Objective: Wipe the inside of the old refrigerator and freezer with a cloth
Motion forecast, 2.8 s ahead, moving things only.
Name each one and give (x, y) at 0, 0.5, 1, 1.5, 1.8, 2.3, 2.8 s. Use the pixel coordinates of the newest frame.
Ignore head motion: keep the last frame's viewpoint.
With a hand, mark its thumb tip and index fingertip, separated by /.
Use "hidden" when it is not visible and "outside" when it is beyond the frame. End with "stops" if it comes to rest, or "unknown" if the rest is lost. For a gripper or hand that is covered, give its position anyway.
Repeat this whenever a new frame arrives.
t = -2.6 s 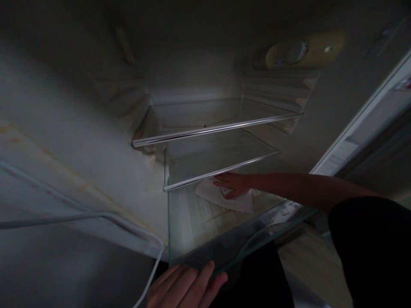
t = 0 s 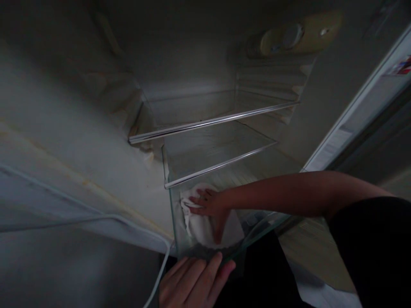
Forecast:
white cleaning cloth: (209, 221) (234, 204) (247, 199) (202, 227) (240, 211) (261, 186) (201, 174)
right hand: (218, 245)/(189, 209) (259, 222)/(222, 196) (266, 218)/(230, 193) (222, 251)/(199, 249) (268, 222)/(241, 221) (284, 196)/(247, 183) (208, 181)/(195, 175)

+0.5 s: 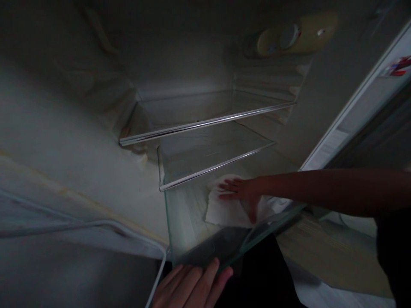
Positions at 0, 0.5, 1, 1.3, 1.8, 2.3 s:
white cleaning cloth: (232, 205) (245, 200) (200, 229) (238, 211) (259, 186) (198, 175)
right hand: (257, 223)/(220, 196) (264, 219)/(228, 194) (220, 253)/(197, 252) (266, 223)/(239, 222) (282, 196)/(245, 183) (205, 182)/(192, 176)

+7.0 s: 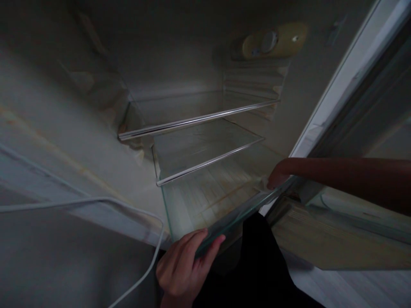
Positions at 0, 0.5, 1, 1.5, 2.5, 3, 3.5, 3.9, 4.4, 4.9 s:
white cleaning cloth: (266, 186) (254, 193) (232, 208) (288, 164) (243, 165) (250, 160) (226, 171) (205, 181) (185, 200) (197, 189)
clear green-tinted crisper drawer: (212, 193) (214, 187) (208, 187) (214, 193) (205, 158) stops
left hand: (214, 237)/(207, 234) (213, 236)/(205, 234) (214, 237)/(200, 228) (218, 244)/(225, 242) (223, 196)/(217, 178) (215, 216)/(212, 196) (220, 221)/(214, 210) (216, 228)/(212, 220) (214, 237)/(214, 234) (218, 232)/(214, 219)

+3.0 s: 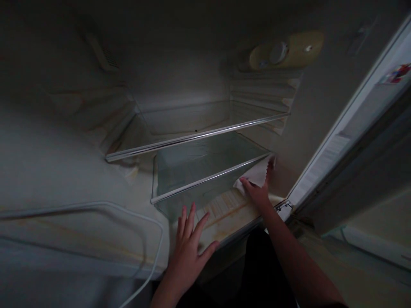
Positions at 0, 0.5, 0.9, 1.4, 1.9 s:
white cleaning cloth: (256, 175) (228, 186) (206, 196) (183, 216) (196, 205)
left hand: (213, 240)/(211, 216) (218, 244)/(214, 230) (214, 251)/(211, 241) (212, 260)/(212, 257) (216, 255)/(212, 240)

